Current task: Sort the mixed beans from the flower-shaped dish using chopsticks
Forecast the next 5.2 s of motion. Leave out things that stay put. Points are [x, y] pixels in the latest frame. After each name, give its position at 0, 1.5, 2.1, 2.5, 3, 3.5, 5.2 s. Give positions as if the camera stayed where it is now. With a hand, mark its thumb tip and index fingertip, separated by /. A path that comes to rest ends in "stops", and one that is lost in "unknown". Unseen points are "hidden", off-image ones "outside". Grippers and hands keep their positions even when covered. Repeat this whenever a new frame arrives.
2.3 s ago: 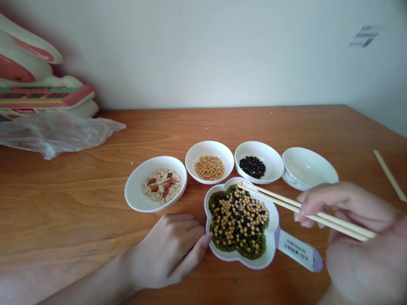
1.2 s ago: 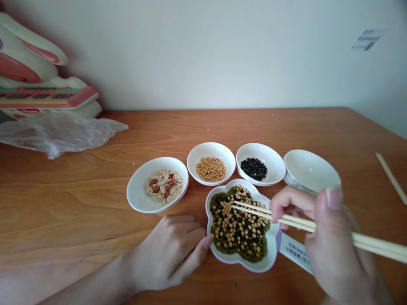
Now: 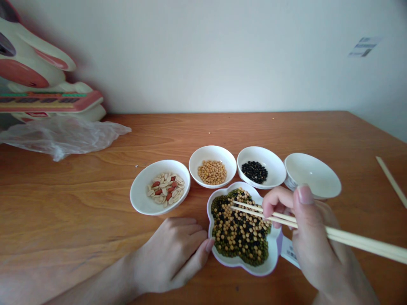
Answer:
pair of wooden chopsticks: [315, 229] [317, 220] [314, 234] [315, 234] [317, 233] [316, 233] [326, 220]
right hand: [299, 188]/[272, 226] [380, 197]/[278, 207] [300, 194]/[268, 231] [294, 196]/[268, 232] [314, 198]/[276, 232] [310, 197]/[275, 233] [401, 206]/[301, 221]

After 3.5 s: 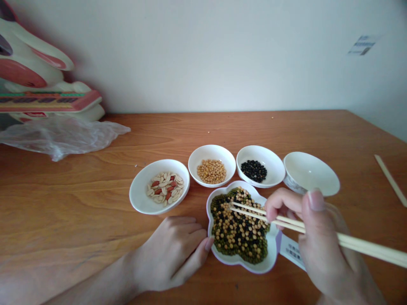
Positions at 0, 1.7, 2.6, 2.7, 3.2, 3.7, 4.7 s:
pair of wooden chopsticks: [315, 230] [325, 218] [318, 223] [319, 224] [316, 222] [318, 223] [319, 223]
right hand: [309, 195]/[274, 231] [399, 203]/[300, 219] [320, 195]/[278, 220] [325, 196]/[279, 221] [313, 192]/[278, 220] stops

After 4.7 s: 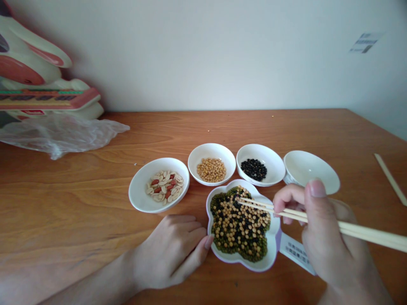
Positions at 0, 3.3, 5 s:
pair of wooden chopsticks: [319, 221] [313, 233] [314, 232]
right hand: [313, 189]/[280, 219] [307, 197]/[279, 232] [317, 197]/[283, 230]

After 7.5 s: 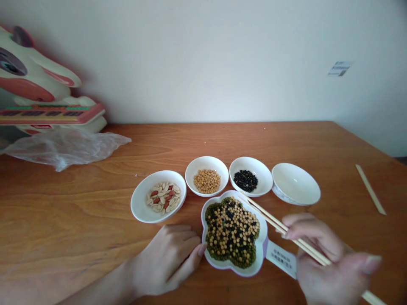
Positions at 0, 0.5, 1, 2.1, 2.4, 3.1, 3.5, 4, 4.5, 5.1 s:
pair of wooden chopsticks: [299, 241] [306, 245] [311, 247] [331, 269] [333, 275] [278, 300] [265, 304] [261, 293] stops

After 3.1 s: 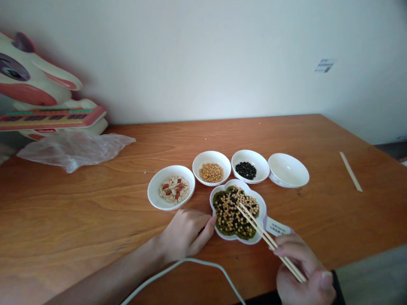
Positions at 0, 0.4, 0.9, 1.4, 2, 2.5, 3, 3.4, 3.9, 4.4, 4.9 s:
pair of wooden chopsticks: [277, 249] [268, 251] [265, 246] [266, 248] [266, 248] [263, 248] [266, 251] stops
right hand: [330, 275]/[277, 256] [322, 273]/[267, 260] [328, 276]/[265, 257] [324, 276]/[262, 254] [327, 283]/[263, 254] [319, 277]/[259, 252] [323, 280]/[262, 254] [326, 281]/[264, 256] [318, 276]/[260, 253] [311, 267]/[259, 252] [306, 260]/[257, 251]

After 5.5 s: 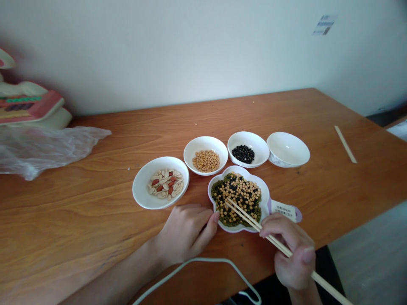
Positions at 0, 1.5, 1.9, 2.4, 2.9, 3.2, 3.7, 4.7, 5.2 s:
right hand: [316, 254]/[263, 241] [336, 268]/[267, 245] [337, 261]/[268, 245] [344, 269]/[269, 244] [341, 257]/[269, 243] [332, 255]/[266, 242] [343, 266]/[267, 243] [349, 270]/[268, 244] [346, 263]/[267, 242]

